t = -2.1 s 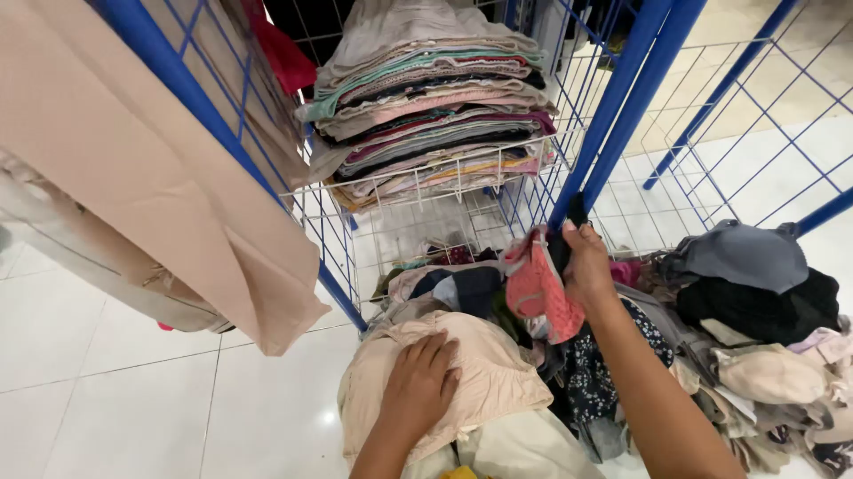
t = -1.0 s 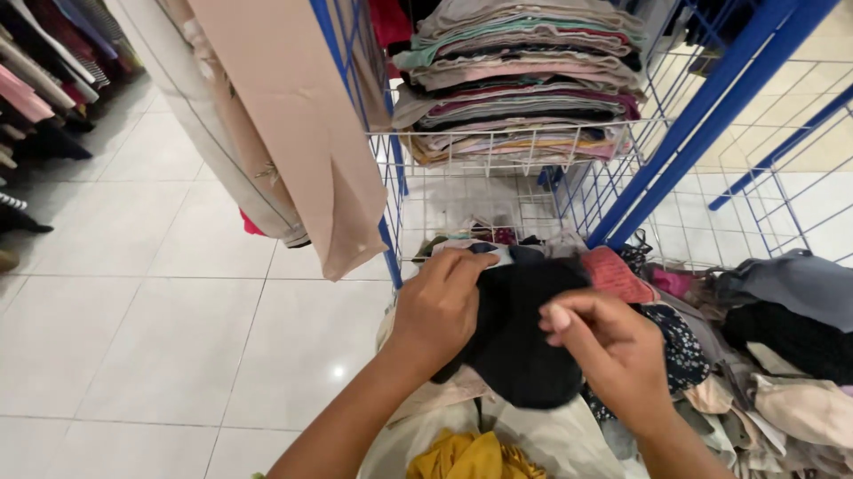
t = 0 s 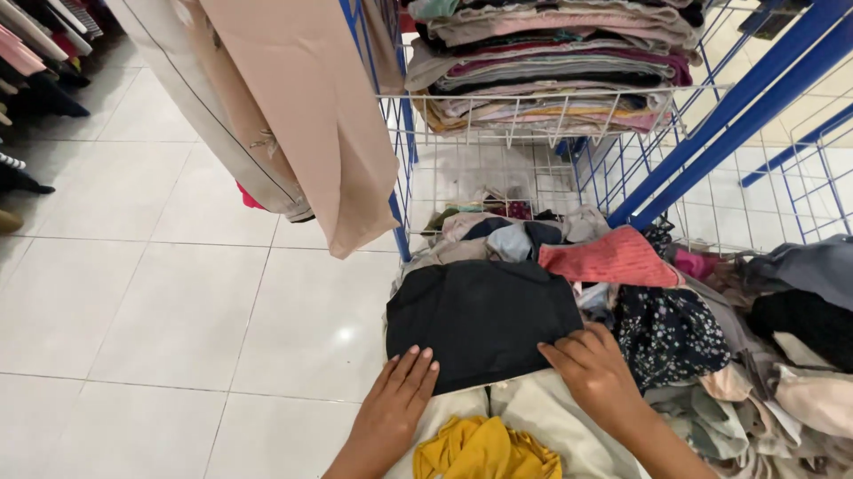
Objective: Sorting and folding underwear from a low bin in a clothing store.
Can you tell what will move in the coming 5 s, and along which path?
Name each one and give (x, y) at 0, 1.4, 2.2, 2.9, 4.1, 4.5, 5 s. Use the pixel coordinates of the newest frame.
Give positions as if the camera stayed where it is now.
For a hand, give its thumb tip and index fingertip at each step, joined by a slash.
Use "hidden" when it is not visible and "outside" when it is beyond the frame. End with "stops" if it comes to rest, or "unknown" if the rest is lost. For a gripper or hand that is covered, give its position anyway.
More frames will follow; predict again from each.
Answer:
coral pink underwear with grey trim: (609, 261) (602, 259) (603, 247) (531, 250) (470, 323) (452, 311) (452, 311)
left hand: (418, 399)/(436, 362) (470, 367)/(480, 332) (533, 359)/(542, 317) (534, 283)/(529, 227) (414, 406)/(436, 373) (514, 349)/(528, 312) (514, 342)/(521, 307)
right hand: (559, 368)/(543, 344) (626, 291)/(615, 278) (634, 229)/(642, 229) (569, 268)/(577, 245) (589, 385)/(560, 360) (592, 263)/(589, 255) (596, 243)/(598, 243)

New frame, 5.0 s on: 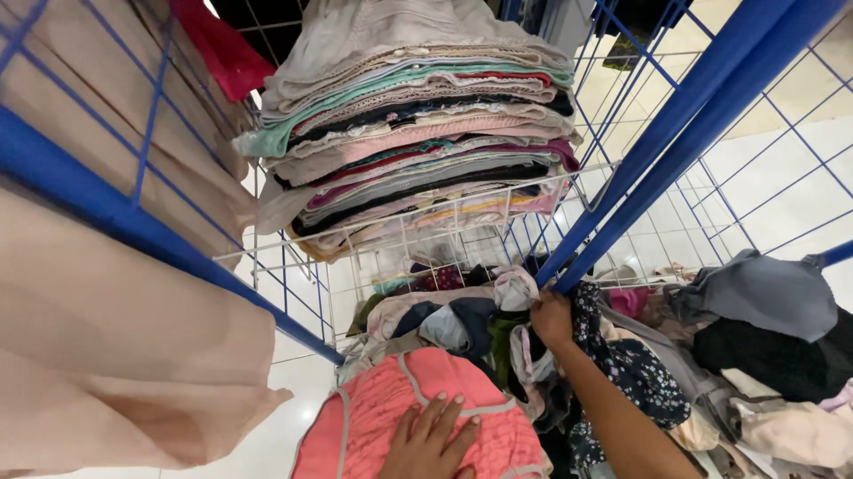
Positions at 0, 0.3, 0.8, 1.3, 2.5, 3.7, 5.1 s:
cream underwear: (536, 299) (541, 279) (574, 289) (637, 298) outside outside (435, 392)
left hand: (473, 467)/(472, 421) (468, 472)/(470, 424) outside/(470, 444) outside/(467, 453) outside (397, 423)/(421, 398) outside
right hand: (537, 299)/(538, 298) (559, 280)/(554, 282) (590, 264)/(597, 265) (744, 217)/(720, 220) (538, 473)/(543, 460) outside (637, 314)/(656, 295)

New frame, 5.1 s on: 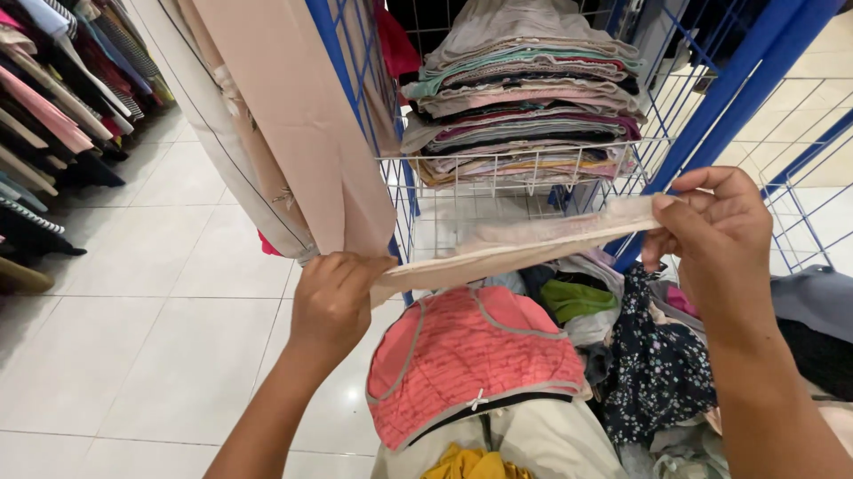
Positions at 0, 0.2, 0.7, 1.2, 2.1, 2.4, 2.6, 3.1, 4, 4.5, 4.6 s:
cream underwear: (513, 249) (495, 299) (470, 298) (469, 351) (398, 348) stops
green thong: (576, 298) (576, 298) (576, 298) (576, 298) (576, 298) (575, 286) (572, 287) (615, 202) (455, 342) (463, 347) (468, 355)
left hand: (360, 278)/(384, 256) (353, 261)/(375, 244) (390, 370)/(396, 349) (400, 412)/(395, 390) (381, 403)/(366, 399) (486, 337)/(488, 322) (483, 329)/(482, 317) (481, 325)/(478, 313) (414, 381)/(419, 365) (404, 392)/(410, 374) (406, 405)/(412, 385)
right hand: (666, 199)/(681, 187) (634, 200)/(644, 190) (589, 316)/(587, 307) (571, 366)/(571, 360) (588, 335)/(586, 344) (599, 318)/(616, 302) (599, 315)/(607, 311) (636, 240)/(631, 234) (479, 298)/(481, 278) (550, 372)/(539, 346) (549, 363)/(540, 346)

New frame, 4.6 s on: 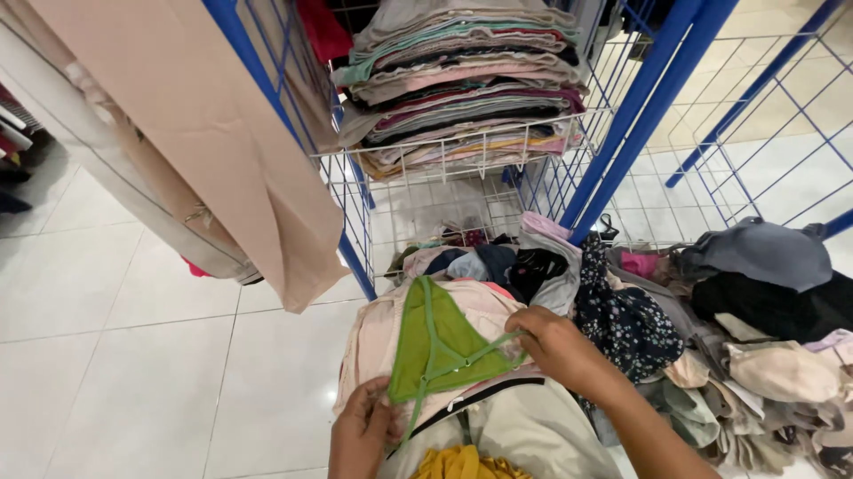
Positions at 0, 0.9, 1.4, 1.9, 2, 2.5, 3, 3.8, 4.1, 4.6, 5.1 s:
green thong: (440, 346) (434, 328) stops
black underwear with pink flowers: (536, 270) (536, 270) (538, 275) (604, 205) (589, 224) (485, 302) (441, 316) (455, 313) (464, 310) (486, 296) (446, 316)
left hand: (384, 404)/(388, 381) (487, 355)/(477, 316) (470, 344)/(460, 306) (464, 340)/(456, 310) (470, 341)/(464, 309) (422, 331)/(434, 324) (401, 381)/(399, 363) (450, 379)/(460, 344) (464, 359)/(468, 344) (373, 282)/(372, 262) (337, 354)/(355, 320)
right hand: (523, 340)/(512, 324) (544, 256)/(548, 239) (557, 268)/(561, 263) (630, 187)/(612, 195) (614, 187)/(593, 194) (548, 253)/(524, 212) (520, 269)/(518, 256) (472, 407)/(458, 371) (500, 372)/(497, 356) (576, 265)/(574, 252) (531, 277)/(520, 264)

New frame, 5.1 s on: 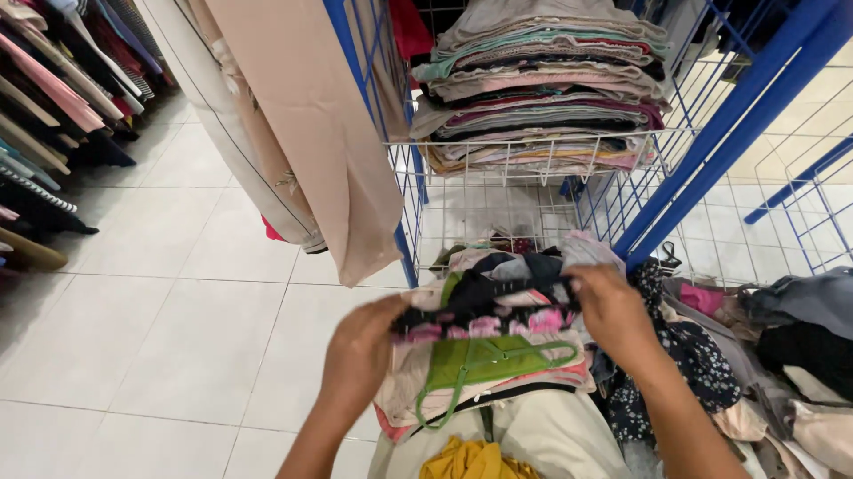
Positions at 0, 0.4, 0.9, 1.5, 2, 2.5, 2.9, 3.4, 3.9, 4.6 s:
black underwear with pink flowers: (486, 313) (487, 344) (481, 277) (479, 346) (452, 351) stops
navy underwear with grey lace waistband: (541, 269) (541, 269) (541, 269) (541, 269) (541, 269) (543, 285) (571, 311) (647, 282) (522, 350) (484, 303)
left hand: (381, 330)/(402, 302) (403, 403)/(422, 376) (363, 300)/(381, 279) (431, 381)/(434, 357) (497, 358)/(489, 321) (488, 360)/(479, 321) (492, 356)/(482, 315) (488, 360)/(483, 330) (518, 334)/(500, 267) (388, 245)/(364, 244)
right hand: (577, 287)/(568, 272) (588, 348)/(567, 333) (594, 256)/(572, 238) (575, 334)/(554, 309) (516, 349)/(520, 311) (537, 301)/(549, 292) (607, 304)/(609, 306) (710, 232)/(680, 230) (509, 341)/(504, 338) (579, 253)/(577, 235)

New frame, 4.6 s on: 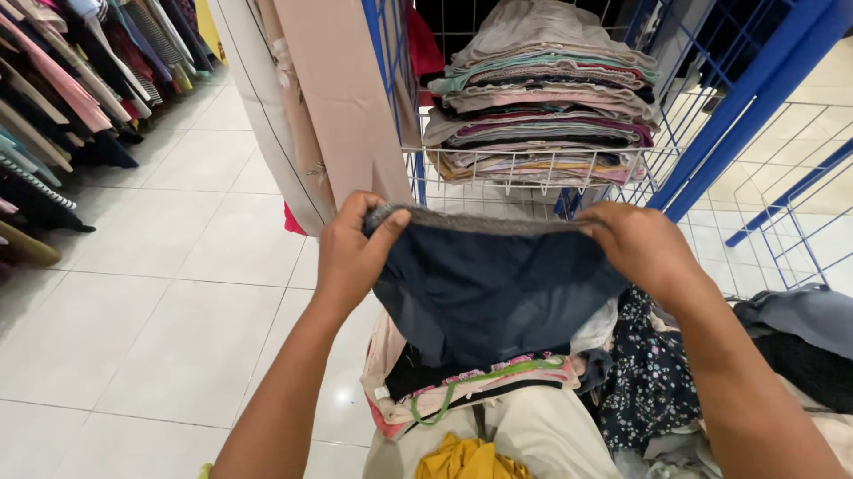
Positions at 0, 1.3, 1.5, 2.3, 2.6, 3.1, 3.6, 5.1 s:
navy underwear with grey lace waistband: (493, 283) (408, 251) (459, 352) (448, 305) (455, 325) (460, 326) (449, 308) (449, 308)
light blue underwear: (527, 277) (527, 277) (527, 277) (527, 277) (527, 277) (527, 277) (527, 277) (608, 291)
left hand: (411, 221)/(388, 221) (422, 243)/(421, 247) (488, 343)/(481, 335) (417, 367)/(424, 336) (414, 407)/(421, 371) (425, 408)/(424, 379) (495, 367)/(482, 312) (487, 351)/(472, 315)
right hand: (582, 242)/(580, 226) (498, 298)/(487, 269) (492, 346)/(474, 302) (537, 341)/(525, 322) (549, 357)/(533, 328) (570, 372)/(554, 342) (493, 332)/(503, 297) (653, 245)/(645, 242)

